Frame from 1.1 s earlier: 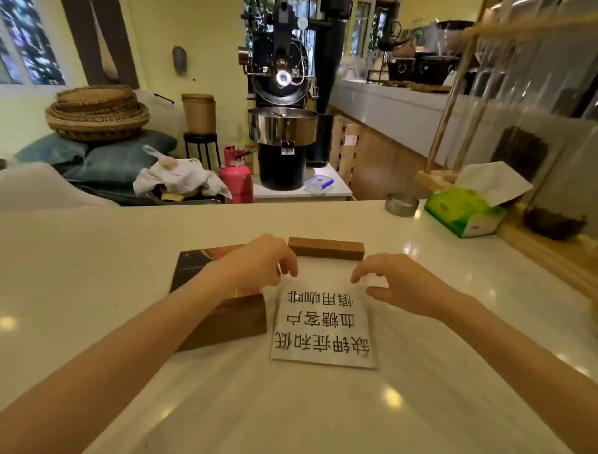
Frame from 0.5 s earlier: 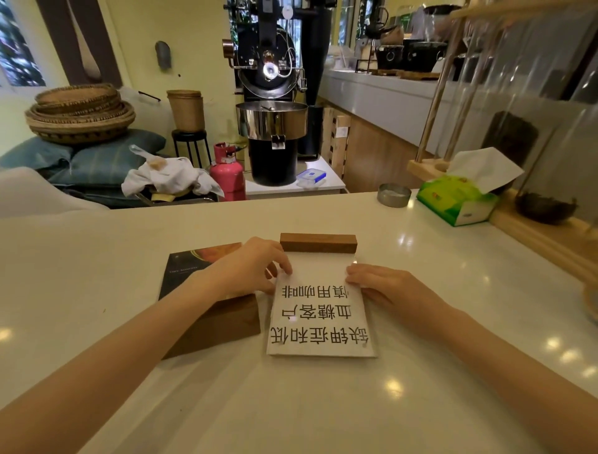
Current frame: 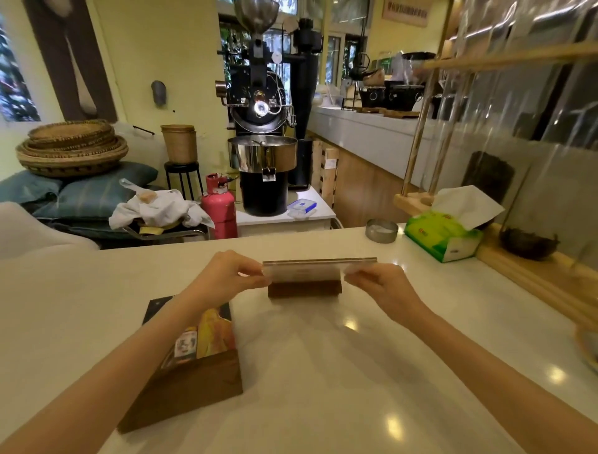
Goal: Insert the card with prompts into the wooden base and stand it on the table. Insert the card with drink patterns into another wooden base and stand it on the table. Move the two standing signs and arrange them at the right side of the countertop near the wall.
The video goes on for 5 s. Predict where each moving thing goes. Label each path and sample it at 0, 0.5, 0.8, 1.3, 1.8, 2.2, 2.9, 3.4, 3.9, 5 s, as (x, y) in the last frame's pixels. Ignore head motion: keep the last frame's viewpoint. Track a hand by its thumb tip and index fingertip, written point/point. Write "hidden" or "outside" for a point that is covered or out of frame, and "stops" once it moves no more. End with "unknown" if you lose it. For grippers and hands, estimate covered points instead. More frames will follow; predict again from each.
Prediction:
white text sign with wooden base: (313, 274) (304, 243) (303, 242) (301, 245) (301, 245) (301, 245) (301, 245) (301, 245) (304, 243) (411, 264)
drink picture sign with wooden base: (190, 351) (190, 351) (190, 351) (190, 351) (200, 337) (201, 329) (196, 294) (195, 301) (191, 303) (310, 272)
left hand: (269, 279)/(273, 274) (269, 247)/(274, 246) (269, 246)/(273, 245) (201, 271)/(211, 265) (138, 347)/(136, 346) (143, 349)/(147, 340) (129, 328)/(120, 315) (131, 340)/(125, 325) (150, 342)/(156, 326) (324, 310)/(314, 290)
right hand: (348, 278)/(338, 271) (336, 247)/(334, 241) (335, 246)/(332, 241) (276, 293)/(277, 297) (227, 328)/(226, 328) (222, 331)/(225, 324) (224, 313)/(227, 295) (229, 322)/(228, 302) (330, 266)/(342, 246) (425, 297)/(437, 305)

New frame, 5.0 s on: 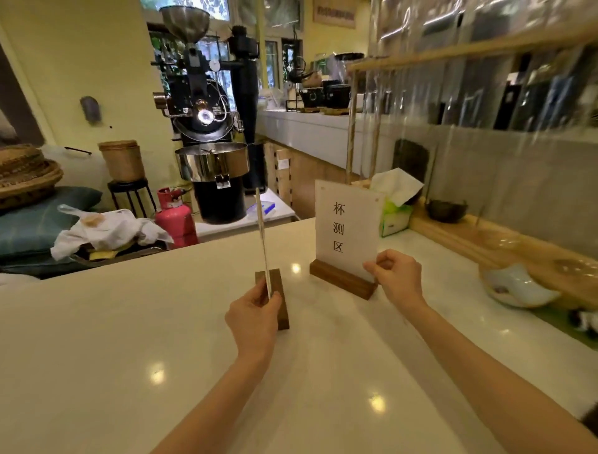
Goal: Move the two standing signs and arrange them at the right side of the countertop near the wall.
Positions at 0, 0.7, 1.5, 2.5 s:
white text sign with wooden base: (347, 239) (423, 216) (469, 206) (474, 199)
drink picture sign with wooden base: (265, 262) (394, 220) (438, 211) (436, 213)
left hand: (277, 289)/(267, 274) (409, 254)/(395, 244) (455, 241)/(430, 227) (443, 269)/(434, 255)
right hand: (363, 265)/(372, 268) (429, 241)/(435, 245) (463, 234)/(465, 236) (452, 223)/(451, 220)

